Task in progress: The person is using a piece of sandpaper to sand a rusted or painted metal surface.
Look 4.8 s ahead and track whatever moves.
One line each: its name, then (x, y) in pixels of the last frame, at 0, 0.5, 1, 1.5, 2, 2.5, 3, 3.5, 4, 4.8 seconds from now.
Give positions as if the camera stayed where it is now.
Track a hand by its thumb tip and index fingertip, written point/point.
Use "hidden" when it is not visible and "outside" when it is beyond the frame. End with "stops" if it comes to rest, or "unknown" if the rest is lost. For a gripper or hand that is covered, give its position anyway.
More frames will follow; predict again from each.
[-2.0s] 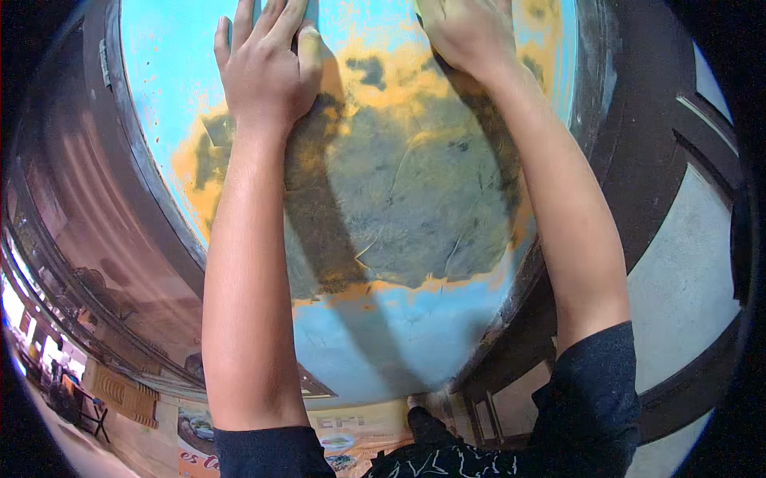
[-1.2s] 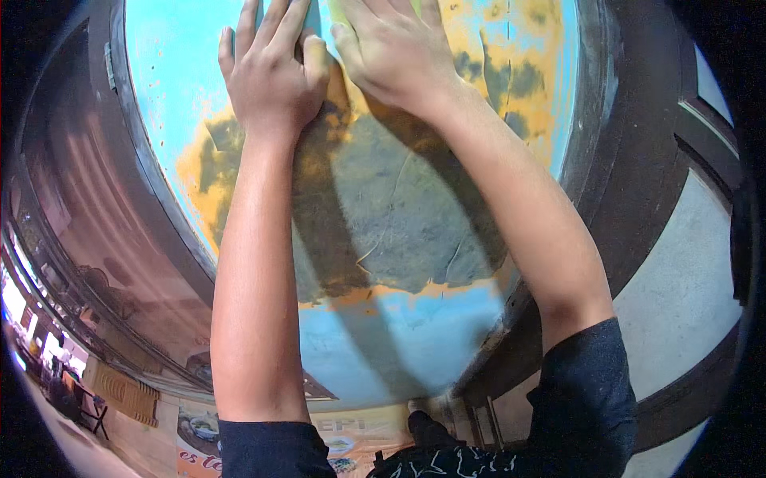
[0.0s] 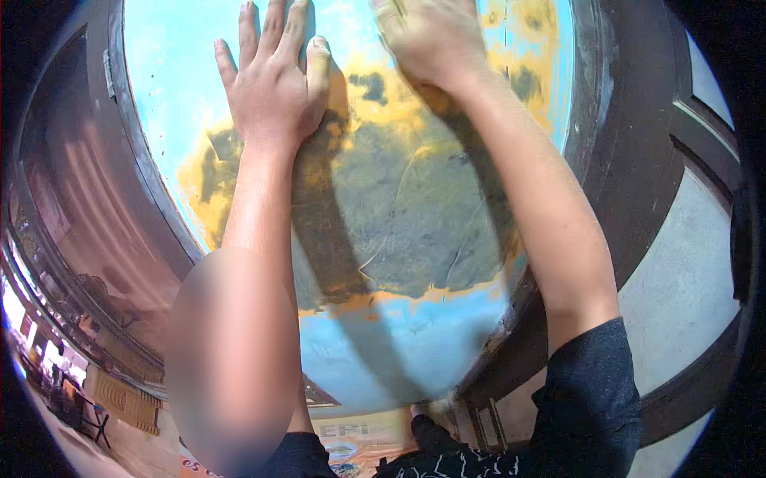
yellow-green sandpaper sheet: (407, 10) (393, 22) (379, 35) (395, 38) (402, 29) (434, 31) (411, 25) (392, 24) (388, 30) (450, 21)
right hand: outside outside (363, 25)/outside (364, 44)/outside (369, 56)/outside (398, 50)/outside (381, 36)/outside (362, 40)/outside (369, 36)/outside (411, 22)/outside

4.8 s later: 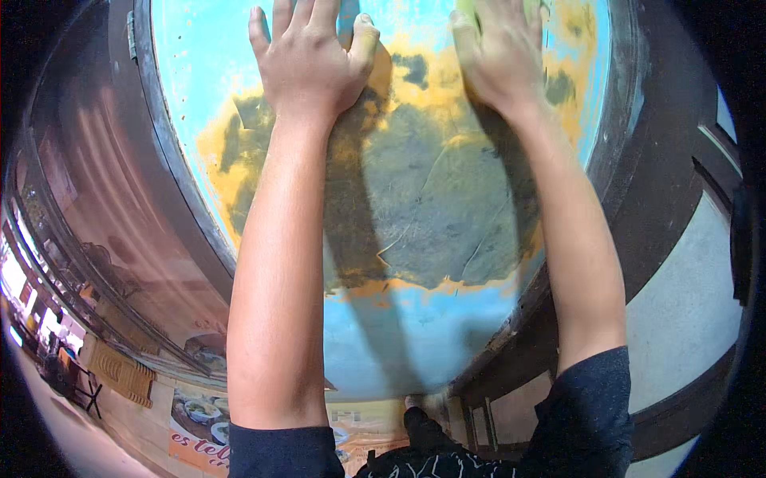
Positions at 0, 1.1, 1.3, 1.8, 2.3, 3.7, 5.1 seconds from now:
yellow-green sandpaper sheet: (493, 17) (524, 32) (491, 12) (513, 25) (515, 31) (572, 44) (445, 15)
left hand: (349, 23)/outside (363, 10)/outside (442, 7)/outside outside outside (463, 3)/outside (317, 17)/outside
right hand: (455, 12)/outside (489, 48)/(495, 1) (471, 19)/outside (501, 18)/outside (503, 24)/outside (548, 36)/(562, 9) (436, 14)/outside

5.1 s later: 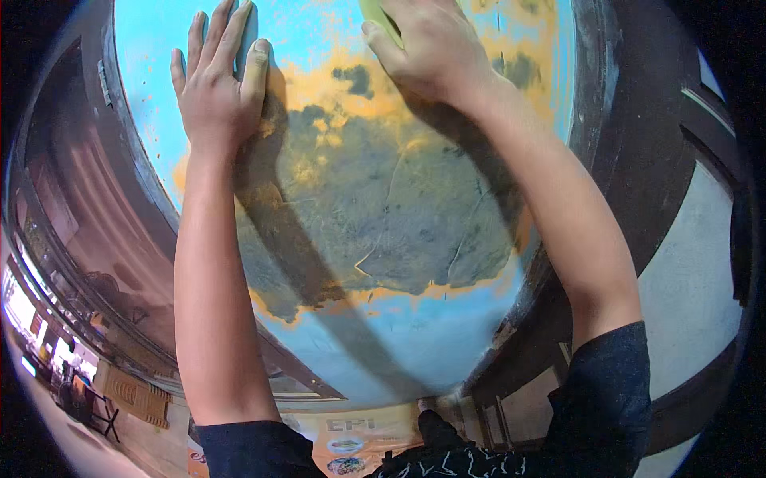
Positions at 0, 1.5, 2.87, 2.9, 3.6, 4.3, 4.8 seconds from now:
yellow-green sandpaper sheet: (389, 17) (336, 37) hidden hidden (299, 39) (214, 74) (228, 68)
left hand: (263, 43)/(255, 1) (257, 47)/(245, 7) (237, 52)/(225, 14) (238, 50)/(227, 11) (192, 85)/(183, 49) (182, 92)/(171, 54) (182, 92)/(175, 52)
right hand: (378, 18)/outside (302, 50)/outside (290, 11)/outside (301, 7)/outside (260, 60)/outside (197, 79)/(197, 30) (212, 92)/(211, 41)

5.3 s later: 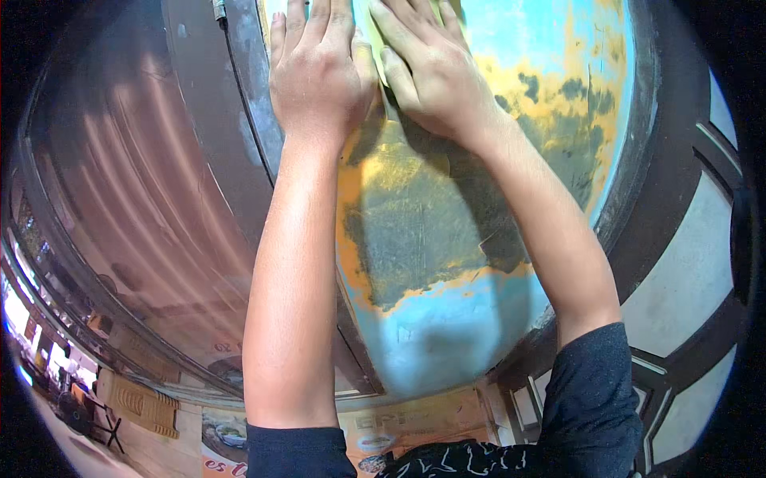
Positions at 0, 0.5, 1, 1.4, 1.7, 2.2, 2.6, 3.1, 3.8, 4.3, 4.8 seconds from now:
yellow-green sandpaper sheet: (409, 30) (416, 27) (409, 27) (442, 32) (415, 41) (409, 37) (401, 24) (399, 24) (311, 1) (292, 2) (292, 0)
left hand: (347, 31)/outside (350, 32)/outside (342, 35)/outside (360, 27)/outside (364, 43)/outside (398, 78)/(419, 26) (450, 33)/outside (461, 43)/outside (379, 20)/outside (368, 31)/outside (366, 24)/outside
right hand: (392, 39)/outside (394, 37)/outside (384, 40)/outside (412, 45)/outside (401, 67)/(387, 19) (450, 49)/(431, 6) (452, 41)/outside (482, 30)/outside (486, 30)/outside (480, 31)/outside (478, 29)/outside

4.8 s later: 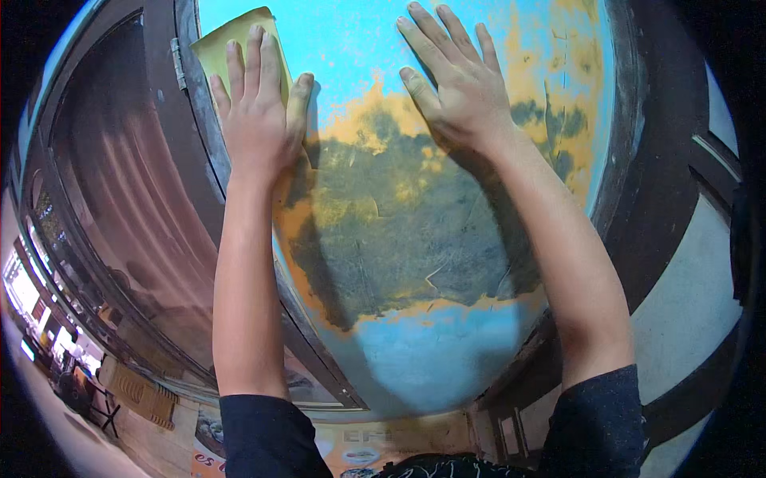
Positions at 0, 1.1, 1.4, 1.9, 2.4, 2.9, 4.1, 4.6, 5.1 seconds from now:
yellow-green sandpaper sheet: (243, 66) (300, 49) (322, 43) (397, 56) (421, 49) (405, 40) (468, 33) (516, 41) (538, 52)
left hand: (307, 78)/(270, 36) (377, 75)/(341, 25) (392, 70)/(361, 20) (460, 91)/(437, 39) (484, 87)/(463, 38) (484, 63)/(449, 13) (536, 70)/(506, 7) (566, 53)/(538, 18) (571, 79)/(567, 45)
right hand: (412, 66)/(407, 19) (483, 53)/(484, 9) (479, 55)/(482, 9) (482, 50)/(481, 6) (533, 55)/(536, 17) (535, 59)/(538, 19) (560, 76)/(562, 33) (575, 71)/(572, 36) (572, 73)/(572, 35)

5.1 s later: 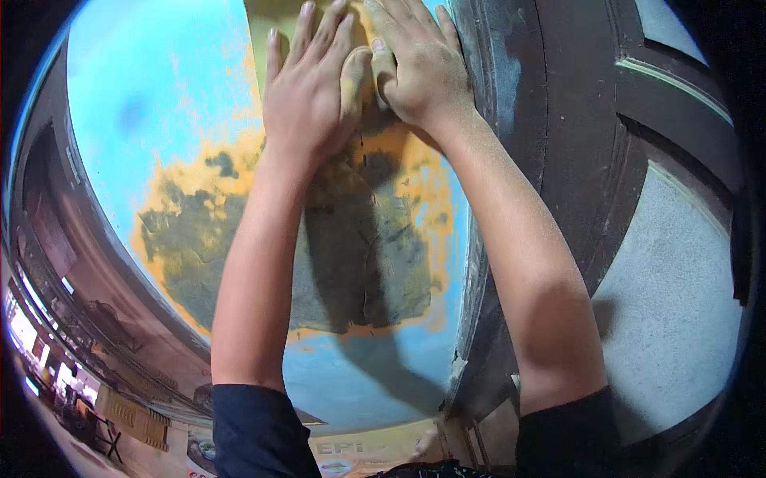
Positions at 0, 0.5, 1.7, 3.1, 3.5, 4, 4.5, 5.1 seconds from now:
yellow-green sandpaper sheet: (299, 45) (298, 55) (276, 43) (224, 73) (222, 107) (216, 124) (200, 123) (175, 132)
left hand: (359, 53)/(354, 12) (369, 67)/(344, 20) (338, 43)/(311, 4) (271, 78)/(250, 36) (265, 116)/(245, 71) (255, 129)/(236, 82) (237, 127)/(218, 84) (204, 134)/(183, 93)
right hand: (380, 43)/outside (387, 46)/outside (395, 50)/outside (397, 45)/outside (405, 47)/outside (411, 50)/outside (414, 45)/outside (235, 97)/(249, 39)

